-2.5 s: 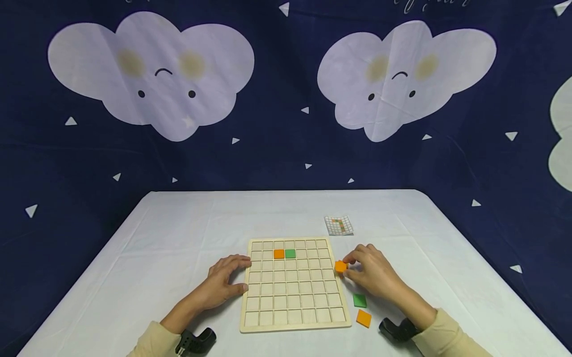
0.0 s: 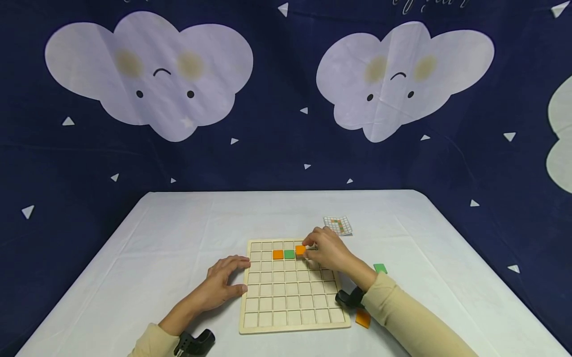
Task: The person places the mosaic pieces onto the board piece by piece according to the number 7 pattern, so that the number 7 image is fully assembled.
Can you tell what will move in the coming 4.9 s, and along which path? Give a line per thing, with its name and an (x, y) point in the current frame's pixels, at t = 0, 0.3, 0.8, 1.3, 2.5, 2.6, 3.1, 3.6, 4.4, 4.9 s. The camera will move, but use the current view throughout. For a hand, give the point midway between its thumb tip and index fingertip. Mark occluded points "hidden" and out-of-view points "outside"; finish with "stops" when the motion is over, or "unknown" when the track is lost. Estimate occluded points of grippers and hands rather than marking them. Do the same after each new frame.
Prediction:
right hand: (304, 251) (303, 252) (303, 254) (303, 254) (303, 250) (304, 249) (310, 248) (322, 249) (343, 261) (350, 275)

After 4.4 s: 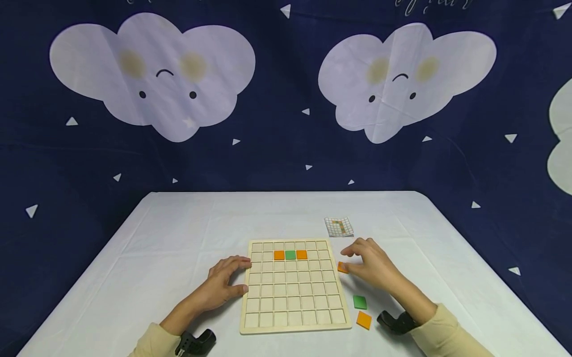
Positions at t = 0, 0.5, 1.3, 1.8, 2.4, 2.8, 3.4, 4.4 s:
green square tile: (359, 302) (359, 302) (359, 302) (359, 302) (360, 302) (359, 301) (358, 297) (343, 277)
right hand: (344, 261) (351, 276) (362, 297) (365, 303) (364, 304) (364, 304) (362, 299) (348, 280)

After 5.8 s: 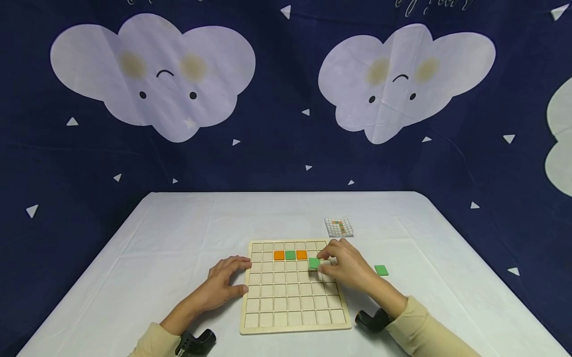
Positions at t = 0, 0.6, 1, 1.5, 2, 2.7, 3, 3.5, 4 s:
green square tile: (314, 263) (308, 263) (305, 262) stops
right hand: (319, 265) (313, 263) (310, 263) (306, 265) (306, 266) (306, 266) (306, 266) (309, 261) (315, 260)

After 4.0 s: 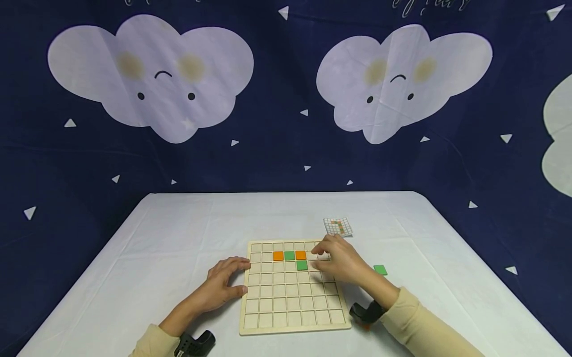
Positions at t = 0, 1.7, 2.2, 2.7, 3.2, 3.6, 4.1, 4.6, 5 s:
right hand: (314, 260) (345, 273) (348, 268) (348, 266) (348, 269) (348, 270) (348, 268) (346, 265) (343, 264)

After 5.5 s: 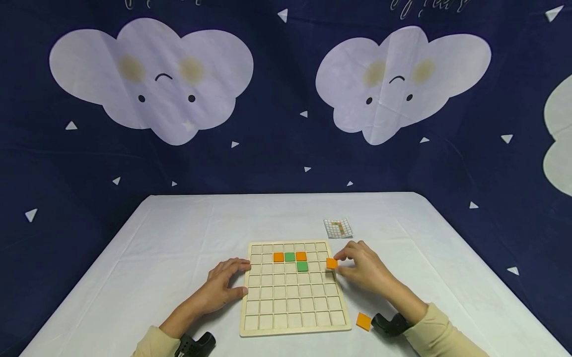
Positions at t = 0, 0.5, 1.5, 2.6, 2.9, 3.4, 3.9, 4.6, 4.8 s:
orange square tile: (332, 264) (321, 267) (306, 271) (303, 277) stops
right hand: (338, 265) (327, 268) (310, 272) (307, 279) (306, 279) (306, 278) (317, 272) (340, 268) (350, 267)

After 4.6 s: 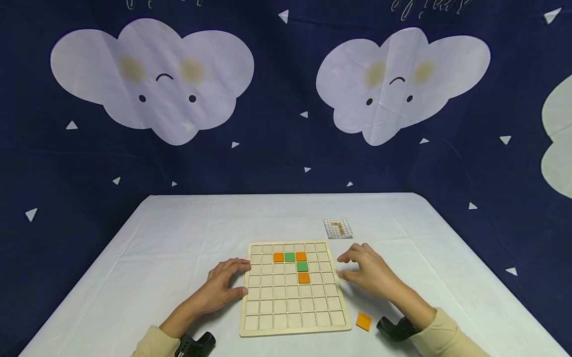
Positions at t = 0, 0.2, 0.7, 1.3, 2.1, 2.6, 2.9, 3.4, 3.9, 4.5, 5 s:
green square tile: (380, 271) (380, 271) (380, 271) (380, 271) (380, 271) (380, 272) (380, 271) (380, 271) (376, 269) (360, 269) (345, 273)
right hand: (340, 268) (350, 268) (367, 268) (380, 271) (384, 273) (384, 273) (384, 273) (385, 272) (380, 270) (365, 272) (351, 274)

